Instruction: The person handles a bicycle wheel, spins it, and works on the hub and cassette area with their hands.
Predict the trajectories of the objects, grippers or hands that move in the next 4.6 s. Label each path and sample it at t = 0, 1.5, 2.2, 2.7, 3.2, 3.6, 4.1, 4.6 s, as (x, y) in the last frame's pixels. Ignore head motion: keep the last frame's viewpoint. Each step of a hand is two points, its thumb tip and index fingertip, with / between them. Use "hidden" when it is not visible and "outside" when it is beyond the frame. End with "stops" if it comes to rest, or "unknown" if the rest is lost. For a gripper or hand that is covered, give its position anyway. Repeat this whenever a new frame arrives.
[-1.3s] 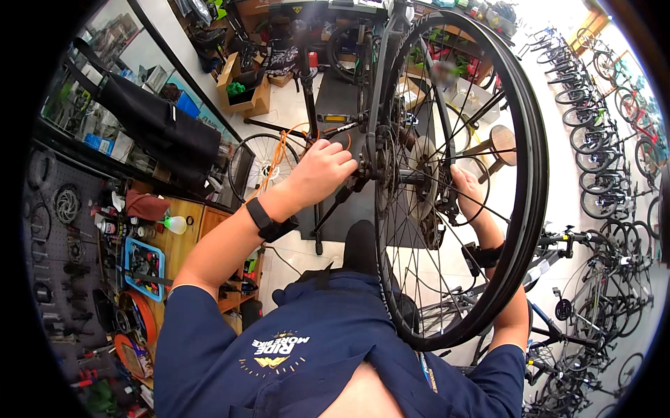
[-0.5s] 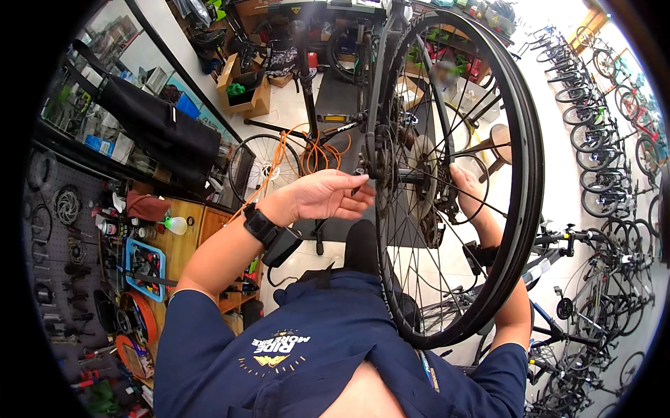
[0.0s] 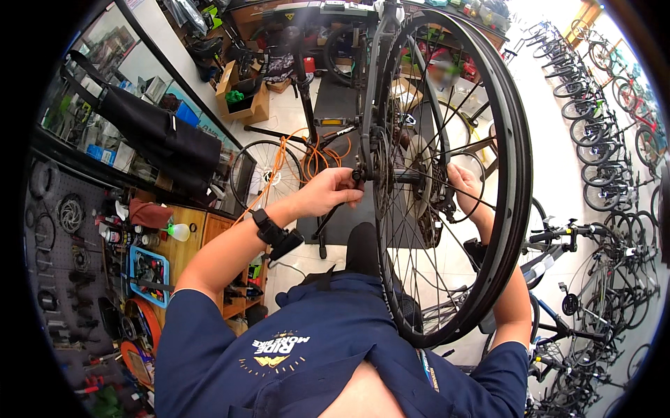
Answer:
black bicycle rear wheel without tire: (423, 178) (424, 178) (423, 177) (425, 177) (421, 181) (407, 179) (383, 178) (378, 176)
left hand: (360, 193)/(361, 191) (360, 173)/(357, 185) (358, 163)/(359, 189) (375, 156)/(364, 180) (370, 167)/(353, 181) (363, 159)/(347, 177) (361, 174)/(356, 176) (355, 164)/(352, 173)
right hand: (450, 168)/(437, 176) (450, 172)/(450, 186) (451, 180)/(454, 184) (447, 166)/(445, 180) (440, 166)/(441, 185) (432, 164)/(437, 185) (424, 167)/(436, 187) (438, 180)/(438, 178)

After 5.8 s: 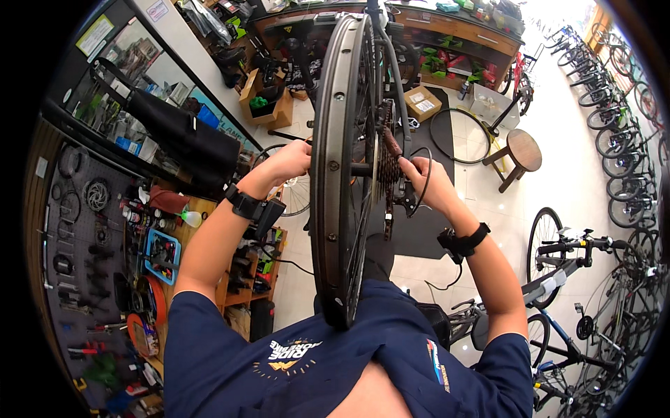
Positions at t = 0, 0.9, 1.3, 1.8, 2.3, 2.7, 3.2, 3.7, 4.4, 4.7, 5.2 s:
black bicycle rear wheel without tire: (348, 169) (349, 166) (349, 166) (356, 167) (350, 168) (344, 169) (390, 177) (416, 182) (396, 178) (340, 172) (362, 177)
left hand: (332, 154)/(326, 169) (307, 164)/(318, 165) (308, 160)/(320, 161) (330, 157)/(329, 168) (335, 159)/(322, 170) (322, 143)/(323, 161) (319, 136)/(328, 152) (333, 135)/(346, 153) (316, 252)/(315, 249) (347, 305)/(345, 274) (260, 289)/(261, 293)
right hand: (402, 159)/(418, 177) (412, 163)/(415, 169) (409, 157)/(415, 174) (401, 154)/(418, 176) (400, 159)/(419, 178) (400, 158)/(419, 179) (401, 164)/(418, 184) (414, 179)/(415, 179) (408, 168)/(417, 187) (412, 170)/(414, 186) (441, 211)/(440, 228)

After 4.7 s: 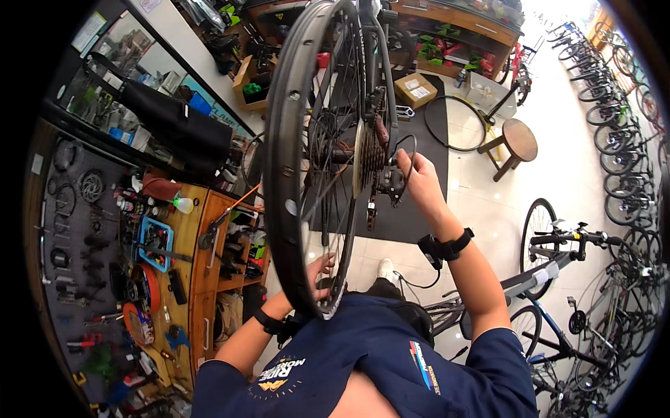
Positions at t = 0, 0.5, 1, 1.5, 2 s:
left hand: (332, 289)/(332, 259) (230, 268)/(232, 272) (258, 280)/(256, 281) (340, 323)/(337, 325) (383, 275)/(381, 274)
right hand: (398, 154)/(400, 170) (429, 196)/(428, 213) (442, 214)/(445, 227) (450, 169)/(453, 177) (463, 144)/(465, 148)

